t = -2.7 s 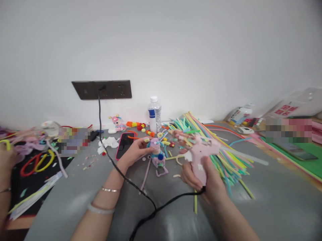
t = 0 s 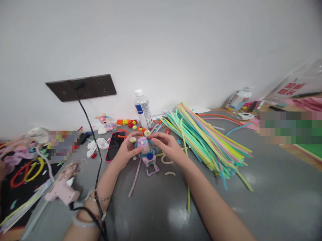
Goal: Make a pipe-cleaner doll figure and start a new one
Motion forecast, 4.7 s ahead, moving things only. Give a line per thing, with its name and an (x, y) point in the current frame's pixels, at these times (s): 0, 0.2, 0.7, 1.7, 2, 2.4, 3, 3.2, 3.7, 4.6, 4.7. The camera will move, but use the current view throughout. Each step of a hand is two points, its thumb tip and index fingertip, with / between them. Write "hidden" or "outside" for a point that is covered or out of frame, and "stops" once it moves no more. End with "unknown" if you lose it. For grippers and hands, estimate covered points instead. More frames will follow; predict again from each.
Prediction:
black and yellow scissors: hidden hidden hidden hidden hidden hidden hidden hidden hidden (196, 147) (192, 153)
bundle of multicolored pipe cleaners: (205, 141) (205, 141) (205, 141) (205, 141) (205, 141) (210, 131) (217, 130) (218, 132) (214, 133) (203, 134) (203, 134)
right hand: (151, 139)/(148, 140) (151, 141)/(147, 140) (146, 146)/(146, 141) (177, 128)/(177, 130) (194, 145)/(191, 146) (196, 141)/(189, 135) (161, 116)/(162, 113) (159, 115)/(161, 112) unknown

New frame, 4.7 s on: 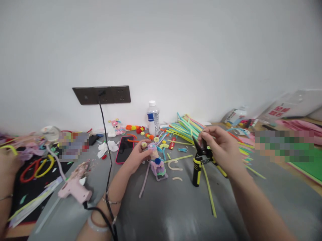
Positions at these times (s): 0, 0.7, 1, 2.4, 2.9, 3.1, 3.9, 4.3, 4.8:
pastel pipe-cleaner doll with blue pom-pom: (156, 159) (156, 158) (157, 160) (156, 152) (156, 152) (156, 153) stops
black and yellow scissors: (203, 158) (201, 156) (203, 156) (174, 149) stops
right hand: (204, 131)/(205, 135) (228, 121)/(224, 118) (221, 140)/(225, 124) (174, 156)/(171, 134) (173, 157)/(170, 136) (173, 157)/(169, 136) (174, 156)/(170, 135) (175, 158)/(170, 137) (173, 159)/(170, 139)

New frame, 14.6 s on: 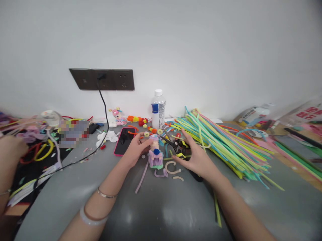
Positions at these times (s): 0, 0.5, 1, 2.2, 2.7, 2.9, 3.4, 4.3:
pastel pipe-cleaner doll with blue pom-pom: (155, 152) (156, 160) (155, 160) (155, 154) (154, 153) (154, 152) (155, 154) (152, 149)
black and yellow scissors: (180, 147) (185, 152) (181, 153) (178, 148) (179, 148) (181, 146) (179, 148) (192, 146)
left hand: (155, 140)/(149, 136) (158, 146)/(154, 142) (158, 146)/(155, 142) (155, 141)/(153, 136) (154, 139)/(150, 136) (154, 139)/(150, 137) (156, 141)/(152, 137) (151, 137)/(149, 134)
right hand: (173, 155)/(182, 129) (179, 159)/(182, 145) (177, 161)/(179, 146) (173, 156)/(175, 140) (173, 156)/(177, 137) (174, 154)/(180, 135) (173, 156)/(178, 137) (185, 154)/(189, 139)

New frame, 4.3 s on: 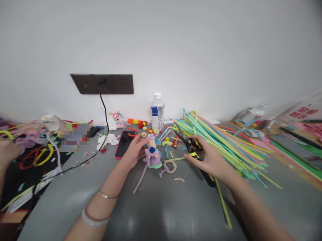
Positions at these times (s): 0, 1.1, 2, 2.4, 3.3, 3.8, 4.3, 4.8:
pastel pipe-cleaner doll with blue pom-pom: (152, 151) (153, 150) (156, 155) (157, 156) stops
black and yellow scissors: (192, 147) (251, 203) (177, 147) stops
right hand: (185, 155)/(188, 140) (242, 211)/(237, 194) (172, 154)/(174, 137) (171, 155)/(173, 137) (171, 158)/(174, 132) stops

